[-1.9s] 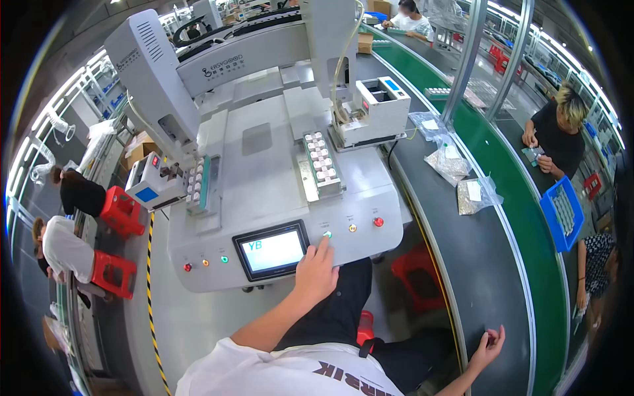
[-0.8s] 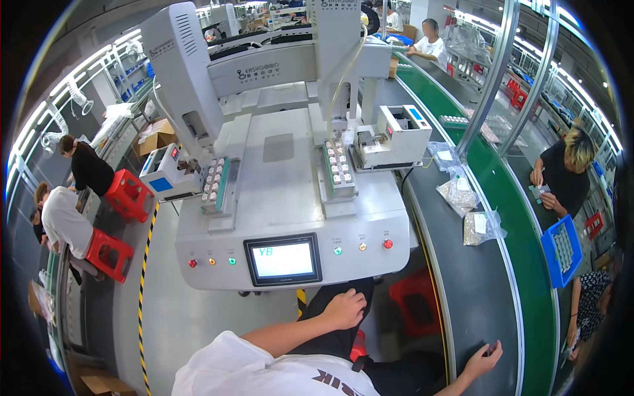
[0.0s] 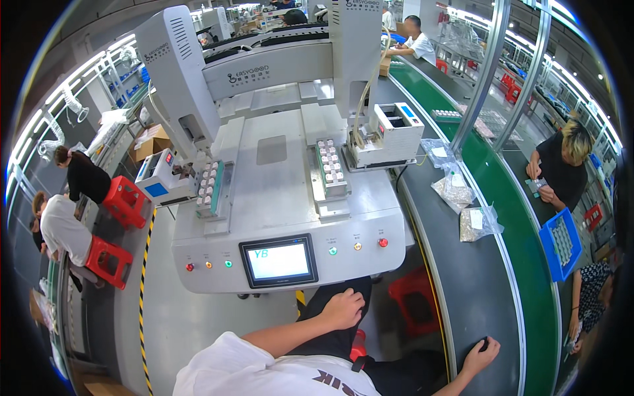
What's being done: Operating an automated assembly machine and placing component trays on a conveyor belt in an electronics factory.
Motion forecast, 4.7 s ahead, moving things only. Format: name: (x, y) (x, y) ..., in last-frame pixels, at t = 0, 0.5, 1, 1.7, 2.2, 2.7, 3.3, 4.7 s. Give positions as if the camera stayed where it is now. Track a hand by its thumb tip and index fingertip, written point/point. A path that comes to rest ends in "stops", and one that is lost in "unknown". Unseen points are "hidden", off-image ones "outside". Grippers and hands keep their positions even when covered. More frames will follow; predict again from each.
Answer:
green fixture tray of white components: (210, 187) (210, 187) (210, 187) (210, 187) (210, 187) (210, 187) (210, 187) (201, 197)
left hand: (359, 312)/(360, 307) (360, 312)/(360, 307) (359, 312)/(360, 306) (359, 312)/(360, 306) (359, 312)/(360, 306) (359, 312)/(360, 306) (362, 307)/(363, 299) (200, 207)/(201, 204)

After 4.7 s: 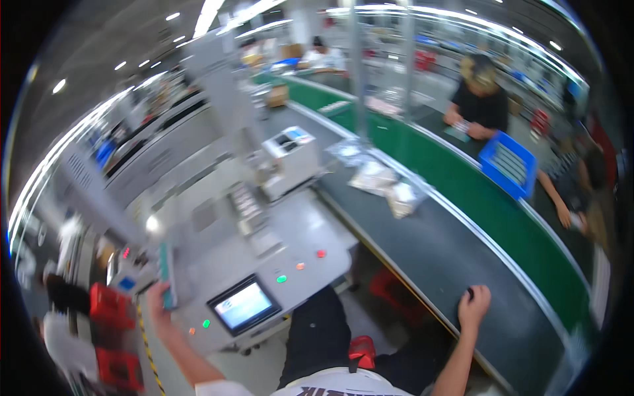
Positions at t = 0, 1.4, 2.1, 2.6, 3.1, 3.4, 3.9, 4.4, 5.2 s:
green fixture tray of white components: (165, 275) (471, 189) (466, 186) stops
left hand: (168, 284)/(169, 281) (473, 194)/(464, 184) (459, 254)/(461, 243) (377, 347)/(376, 340) (376, 347)/(375, 345) (375, 347)/(374, 344) (379, 354)/(379, 350) (374, 353)/(376, 348) (378, 357)/(379, 352)
right hand: (470, 295)/(475, 288) (462, 290)/(466, 289) (464, 290)/(470, 287) (470, 296)/(475, 292) (491, 265)/(492, 263) stops

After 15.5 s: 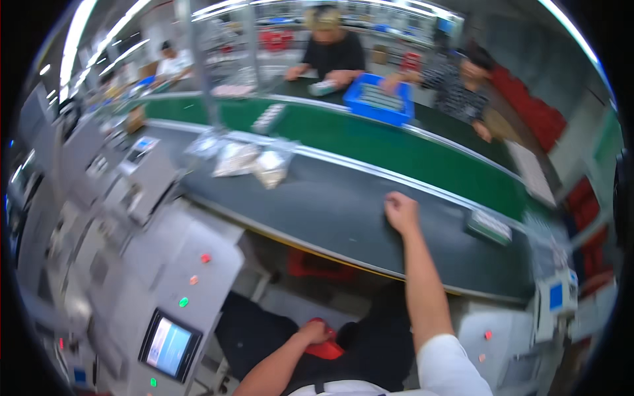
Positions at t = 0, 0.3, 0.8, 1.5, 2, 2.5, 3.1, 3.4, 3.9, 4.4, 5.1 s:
green fixture tray of white components: (489, 227) (489, 227) (489, 227) (490, 227) (427, 230) (404, 230) (405, 229) (405, 231) (405, 231) (403, 229) (400, 228)
left hand: (332, 334)/(327, 331) (332, 335)/(329, 329) (331, 335)/(327, 328) (335, 336)/(332, 327) (378, 286)/(375, 278) (379, 239)/(379, 212) (371, 240)/(370, 215) (372, 241)/(371, 217) (374, 240)/(373, 216) (379, 239)/(377, 213) (358, 200)/(355, 189)
right hand: (391, 202)/(389, 197) (395, 201)/(395, 198) (474, 206)/(480, 191) (495, 242)/(502, 228) (437, 247)/(444, 231) (426, 252)/(431, 220) (422, 250)/(432, 230) (422, 252)/(432, 233) (422, 253)/(433, 233) (418, 250)/(431, 219) (405, 244)/(406, 223)

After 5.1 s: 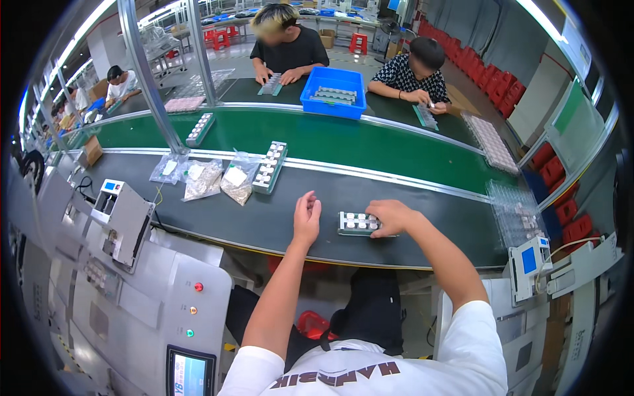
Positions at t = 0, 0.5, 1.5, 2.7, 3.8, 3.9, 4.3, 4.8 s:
green fixture tray of white components: (367, 224) (379, 251) (512, 333) (513, 327) (525, 322) stops
left hand: (323, 204)/(318, 193) (326, 208)/(324, 204) (317, 212)/(316, 206) (317, 213)/(317, 208) (315, 212)/(315, 209) (316, 213)/(316, 210) (317, 215)/(317, 213) (315, 200)/(309, 192)
right hand: (374, 236)/(371, 216) (379, 259)/(391, 249) (514, 326)/(517, 335) (521, 317)/(520, 328) (439, 328)/(444, 328) (422, 305)/(427, 304) (372, 227)/(372, 228) (374, 229)/(375, 228)

